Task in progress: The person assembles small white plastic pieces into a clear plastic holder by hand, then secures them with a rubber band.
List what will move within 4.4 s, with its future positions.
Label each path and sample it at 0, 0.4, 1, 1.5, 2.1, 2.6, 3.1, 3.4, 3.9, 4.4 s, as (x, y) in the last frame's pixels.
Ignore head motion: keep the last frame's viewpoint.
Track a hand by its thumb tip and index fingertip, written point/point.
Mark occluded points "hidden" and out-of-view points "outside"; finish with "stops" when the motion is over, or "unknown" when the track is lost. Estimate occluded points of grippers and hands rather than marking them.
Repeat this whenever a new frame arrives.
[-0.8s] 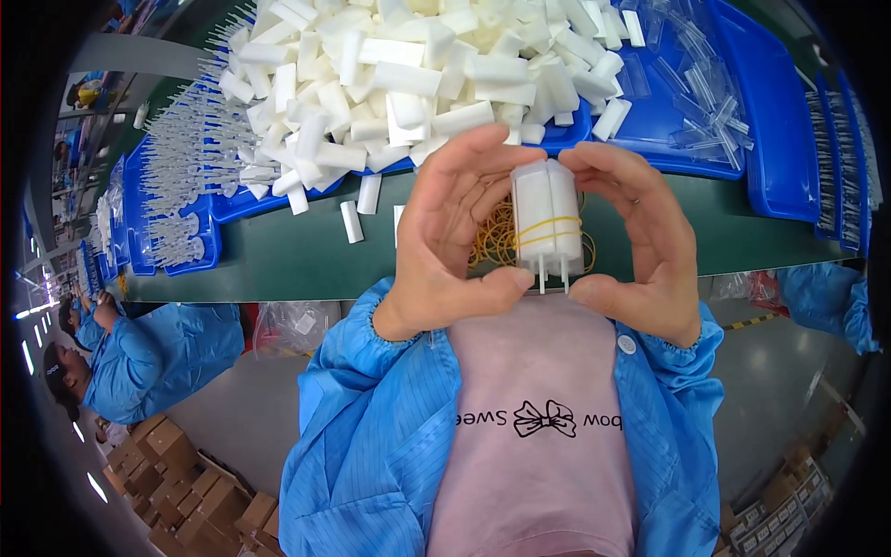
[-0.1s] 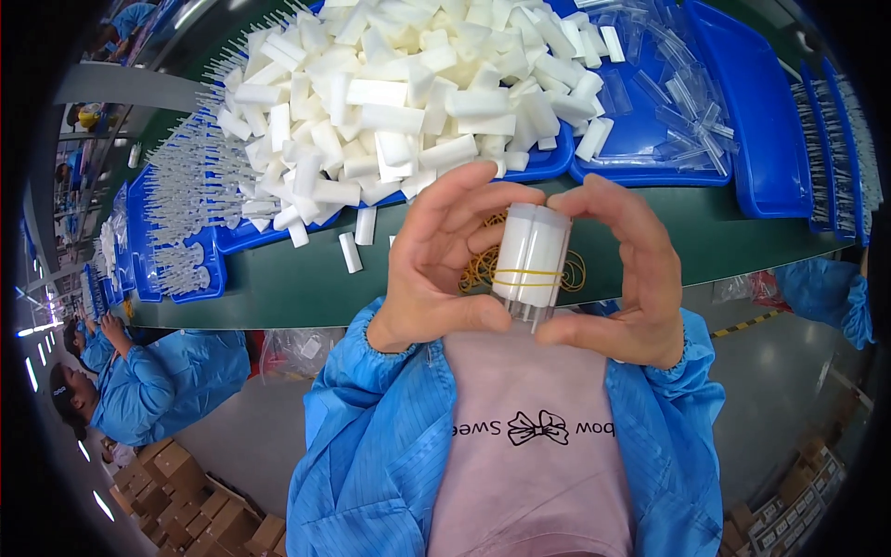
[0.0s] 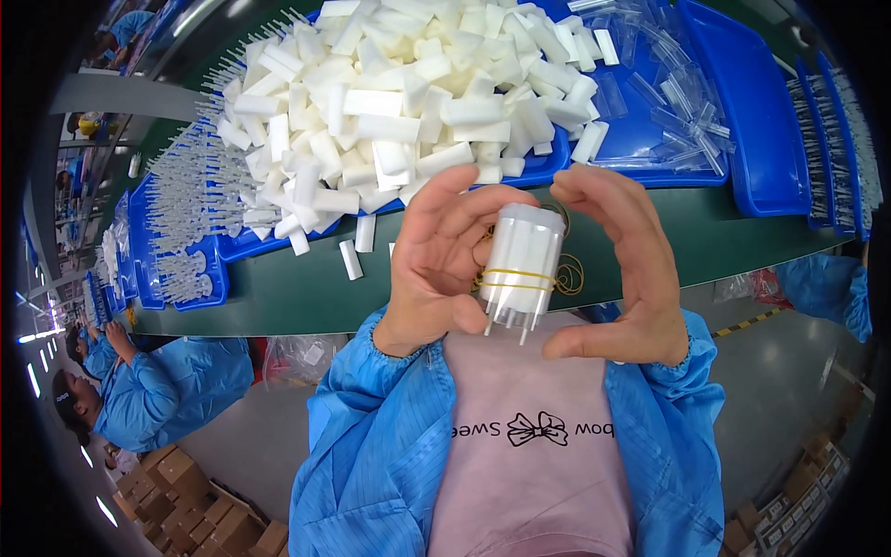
rubber-banded bundle of white and clear plastic pieces: (522, 267) (539, 255) (537, 256) (528, 258) (541, 270) (534, 254) (548, 240) (552, 234) (610, 198) outside
left hand: (482, 343)/(465, 157) (518, 283)/(500, 152) (508, 233)/(533, 186) (494, 224)/(548, 208) (507, 232)/(567, 222) (486, 257)/(541, 187) (486, 289)/(518, 160) (574, 304)/(480, 160) (553, 327)/(459, 158) (199, 278)/(201, 269)
right hand: (545, 334)/(578, 188) (556, 294)/(571, 206) (550, 294)/(560, 214) (545, 314)/(556, 215) (551, 319)/(567, 218) (557, 333)/(592, 187) (534, 271)/(554, 216) (542, 261)/(578, 216) (603, 226)/(656, 167) outside

